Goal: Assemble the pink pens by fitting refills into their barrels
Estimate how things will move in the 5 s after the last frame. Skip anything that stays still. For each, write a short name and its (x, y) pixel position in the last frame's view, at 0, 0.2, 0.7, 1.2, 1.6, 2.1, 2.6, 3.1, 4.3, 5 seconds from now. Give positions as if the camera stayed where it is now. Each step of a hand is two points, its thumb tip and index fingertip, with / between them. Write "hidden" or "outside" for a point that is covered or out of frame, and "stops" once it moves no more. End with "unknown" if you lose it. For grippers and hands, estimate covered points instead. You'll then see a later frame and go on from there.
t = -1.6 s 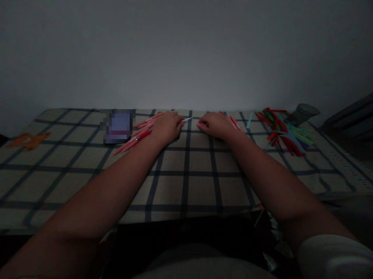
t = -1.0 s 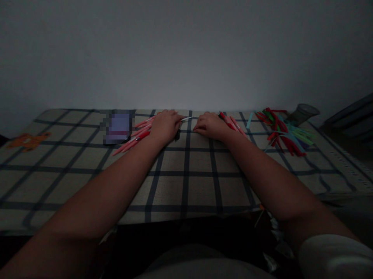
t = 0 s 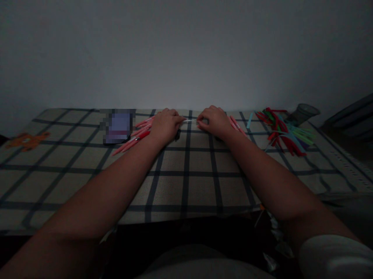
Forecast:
right hand: (198, 122)/(197, 123) (199, 122)/(197, 123) (199, 122)/(198, 123) (199, 122)/(198, 122) (197, 123)/(195, 124) (197, 120)/(195, 115) (199, 125)/(201, 125) (198, 119)/(201, 120) stops

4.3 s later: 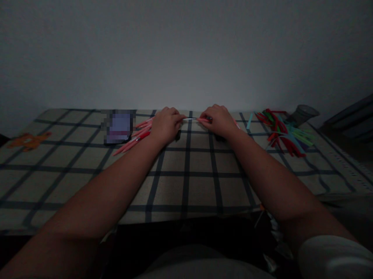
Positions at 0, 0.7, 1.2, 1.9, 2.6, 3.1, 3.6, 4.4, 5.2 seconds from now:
pink pen barrel: (204, 120) (203, 121) (201, 123) (199, 124) (198, 125) (198, 126) (196, 127) (195, 127) (194, 122)
left hand: (182, 120)/(185, 119) (182, 121)/(185, 119) (183, 123)/(188, 122) (184, 124)/(189, 122) (186, 125)/(190, 123) (188, 127)/(190, 126) (189, 129)/(189, 129) (191, 128)/(188, 128) (189, 125)/(188, 124)
right hand: (199, 120)/(201, 121) (199, 121)/(200, 121) (196, 123)/(198, 123) (193, 124)/(196, 124) (192, 125)/(195, 126) (191, 126)/(195, 127) (189, 129)/(194, 128) (188, 128)/(192, 127) (190, 125)/(192, 122)

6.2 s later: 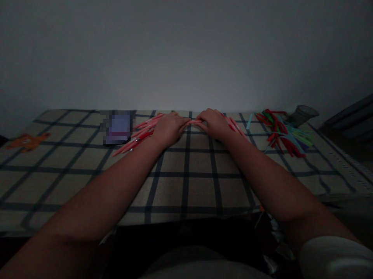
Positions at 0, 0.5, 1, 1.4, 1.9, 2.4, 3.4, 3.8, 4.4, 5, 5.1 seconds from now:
right hand: (193, 123)/(196, 123) (190, 123)/(195, 126) (192, 123)/(197, 126) (193, 122)/(196, 124) (195, 120)/(196, 125) (194, 121)/(196, 126) (194, 120)/(196, 123) (193, 122)/(197, 126) (193, 121)/(196, 126) (198, 106)/(192, 111) (197, 106)/(189, 109)

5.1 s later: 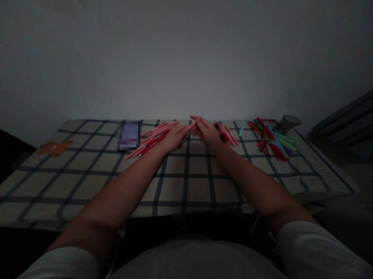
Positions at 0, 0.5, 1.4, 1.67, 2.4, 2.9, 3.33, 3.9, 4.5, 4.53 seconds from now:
pink pen barrel: (194, 125) (194, 125) (217, 118) (222, 133) hidden hidden hidden hidden hidden hidden
black and clear pen: hidden hidden hidden hidden (180, 137) (180, 137) (180, 137) (191, 130) stops
left hand: (191, 128)/(191, 136) (192, 131)/(193, 136) (190, 128)/(191, 133) (194, 138)/(193, 142) (183, 128)/(184, 125) (175, 127)/(168, 130) (185, 140)/(176, 142) (184, 138)/(180, 139) (187, 136)/(188, 133) (187, 136)/(188, 133)
right hand: (195, 118)/(189, 120) (194, 119)/(192, 126) (214, 111)/(215, 118) (219, 126)/(221, 131) (205, 121)/(205, 120) (185, 144)/(182, 143) (185, 145)/(182, 144) (198, 116)/(200, 131) (193, 121)/(197, 135) (192, 120)/(197, 135)

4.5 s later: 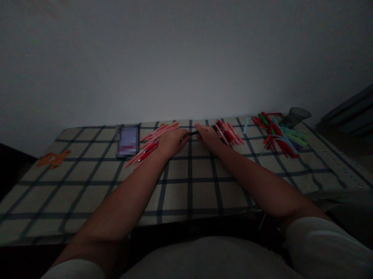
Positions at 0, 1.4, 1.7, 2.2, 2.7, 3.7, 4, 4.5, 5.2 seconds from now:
black and clear pen: (193, 133) (191, 132) (192, 132) (192, 132) (191, 133) (193, 125) stops
left hand: (188, 137)/(189, 133) (189, 136)/(186, 136) (190, 136)/(186, 137) (190, 137)/(186, 137) (189, 136)/(186, 136) (191, 126)/(188, 128) (190, 125)/(191, 126) (190, 125)/(192, 121) (190, 124)/(189, 122)
right hand: (193, 121)/(199, 136) (191, 124)/(200, 135) (192, 123)/(199, 135) (192, 125)/(197, 133) (192, 126)/(199, 135) (195, 118)/(192, 126) (193, 113)/(193, 124) (191, 110)/(194, 123) (191, 115)/(193, 122)

